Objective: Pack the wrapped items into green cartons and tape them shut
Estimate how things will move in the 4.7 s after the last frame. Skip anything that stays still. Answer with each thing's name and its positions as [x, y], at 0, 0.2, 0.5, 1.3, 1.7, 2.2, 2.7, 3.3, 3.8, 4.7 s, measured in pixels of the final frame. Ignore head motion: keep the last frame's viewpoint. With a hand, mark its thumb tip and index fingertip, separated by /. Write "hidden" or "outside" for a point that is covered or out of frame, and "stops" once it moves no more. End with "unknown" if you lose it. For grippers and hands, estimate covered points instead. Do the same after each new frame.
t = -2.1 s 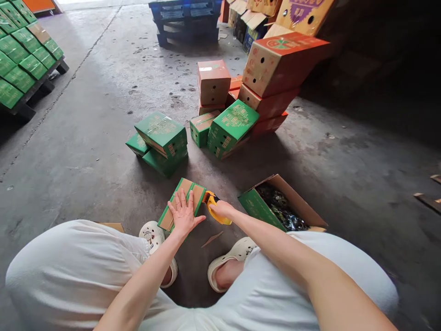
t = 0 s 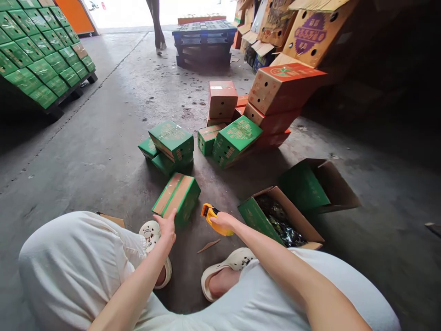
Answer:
taped green carton: hidden hidden [181, 197] [181, 181] [181, 174] stops
yellow tape dispenser: [216, 220] [216, 220] [217, 220] [216, 219] [217, 217] [264, 175] [259, 190] [244, 187] [196, 205] hidden
open green carton full of wrapped items: [280, 222] [280, 222] [280, 222] [280, 222] [280, 222] [273, 228] [277, 227] [266, 219] [227, 211] [227, 209]
right hand: [212, 219]/[215, 222] [212, 219]/[216, 223] [213, 220]/[217, 224] [213, 219]/[217, 222] [214, 218]/[217, 222] [252, 188]/[266, 187] [256, 206]/[265, 200] [244, 203]/[249, 197] [205, 221]/[204, 210] unknown

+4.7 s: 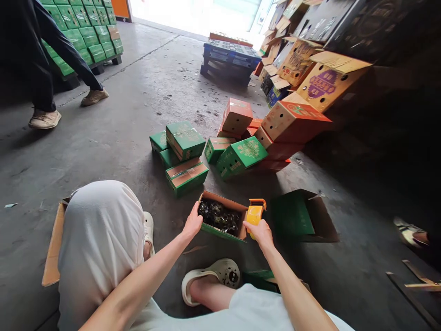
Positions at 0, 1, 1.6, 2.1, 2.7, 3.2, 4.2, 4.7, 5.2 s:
yellow tape dispenser: hidden [254, 212] [252, 215] [244, 213] [245, 213] [245, 213] [245, 216] [242, 234] [238, 254]
open green carton full of wrapped items: [222, 217] [221, 216] [220, 215] [211, 213] stops
left hand: [201, 218]/[199, 201] [201, 216]/[199, 200] [196, 216]/[198, 200] [189, 209]/[191, 194] [189, 212]/[191, 193] [189, 214]/[194, 194] [206, 211]/[211, 206] [198, 214]/[204, 209] [195, 227]/[195, 224]

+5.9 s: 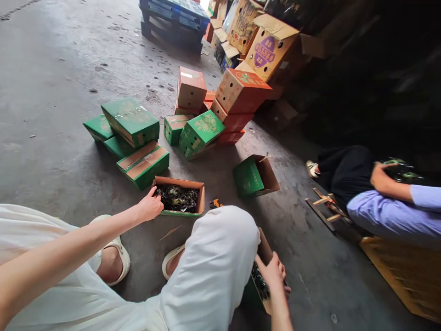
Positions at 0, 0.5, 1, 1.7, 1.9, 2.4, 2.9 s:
empty open green carton: [256, 176] [256, 176] [259, 178] [253, 191] stops
partly filled open green carton: [252, 238] [264, 242] [244, 221] stops

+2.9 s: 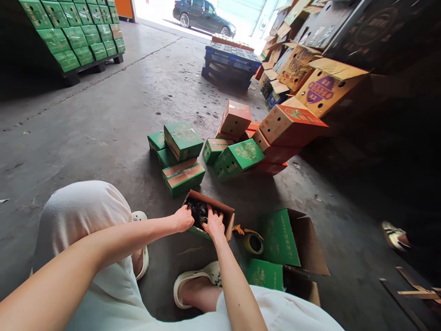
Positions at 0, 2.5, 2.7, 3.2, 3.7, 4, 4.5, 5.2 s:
dark plastic-wrapped item: hidden hidden hidden [209, 219] [206, 216] [212, 210] [216, 216] [215, 206]
left hand: [187, 222]/[186, 224] [195, 222]/[194, 219] [195, 224]/[195, 218] [197, 221]/[194, 217] [192, 224]/[195, 214] [200, 206]/[198, 209] [195, 226]/[200, 217] [197, 218]/[196, 212]
right hand: [204, 224]/[208, 204] [205, 215]/[210, 209] [207, 210]/[207, 210] [217, 214]/[217, 210] [205, 212]/[206, 211] [213, 204]/[209, 204] [216, 213]/[215, 211] [219, 207]/[217, 199]

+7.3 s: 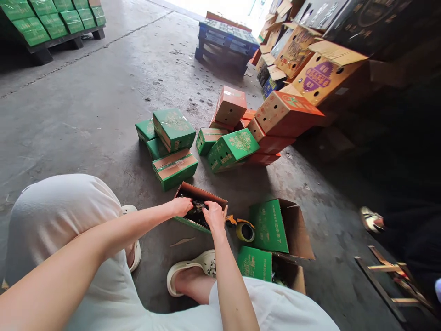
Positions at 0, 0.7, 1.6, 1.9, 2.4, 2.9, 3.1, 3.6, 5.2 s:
left hand: [187, 208]/[189, 210] [186, 206]/[188, 207] [197, 201]/[194, 194] [193, 207]/[192, 207] [191, 211]/[198, 213] [187, 212]/[188, 213] [186, 211]/[188, 212] [185, 194]/[192, 192] [183, 208]/[192, 200]
right hand: [206, 207]/[204, 202] [200, 213]/[204, 205] [209, 222]/[208, 214] [218, 208]/[217, 205] [206, 216]/[204, 199] [204, 214]/[203, 202] [200, 212]/[202, 200] [196, 210]/[200, 199] unknown

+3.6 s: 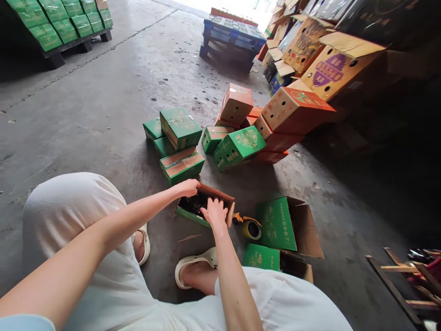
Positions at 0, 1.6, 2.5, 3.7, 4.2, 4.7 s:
left hand: [192, 193]/[199, 191] [190, 206]/[198, 199] [197, 210]/[195, 209] [195, 221]/[200, 215] [193, 215]/[200, 213] [194, 199]/[204, 194]

